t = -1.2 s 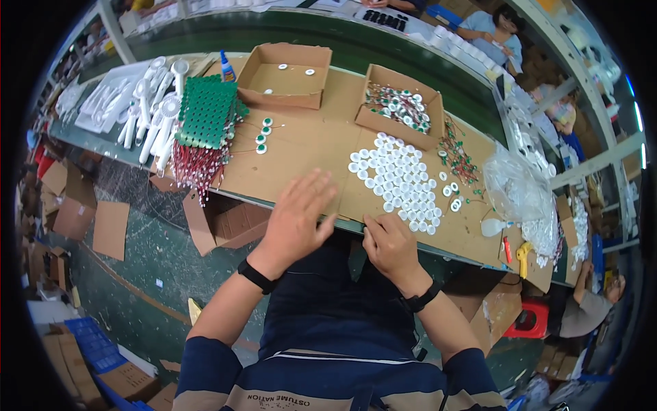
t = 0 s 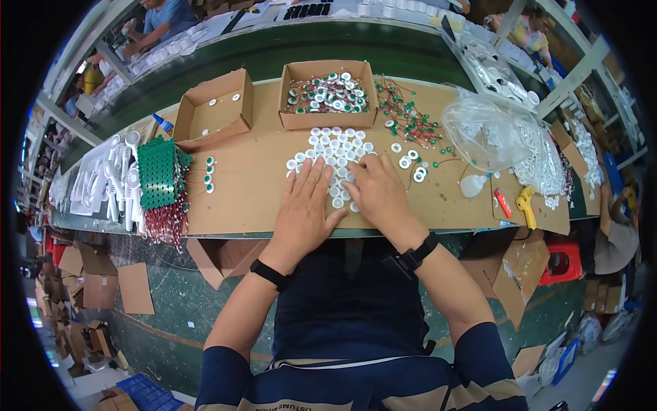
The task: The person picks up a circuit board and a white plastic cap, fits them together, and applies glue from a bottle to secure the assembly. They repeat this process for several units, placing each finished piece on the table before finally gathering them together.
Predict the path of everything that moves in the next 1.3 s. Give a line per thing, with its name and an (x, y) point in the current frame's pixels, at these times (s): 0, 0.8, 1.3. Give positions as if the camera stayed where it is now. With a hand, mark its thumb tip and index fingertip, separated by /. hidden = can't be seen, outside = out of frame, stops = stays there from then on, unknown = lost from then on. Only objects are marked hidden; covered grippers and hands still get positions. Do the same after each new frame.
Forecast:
white plastic cap: hidden (363, 244) (364, 228)
left hand: (342, 209)/(328, 166) (348, 260)/(356, 209) (336, 241)/(339, 206)
right hand: (351, 184)/(351, 167) (363, 252)/(362, 236) (364, 239)/(367, 224)

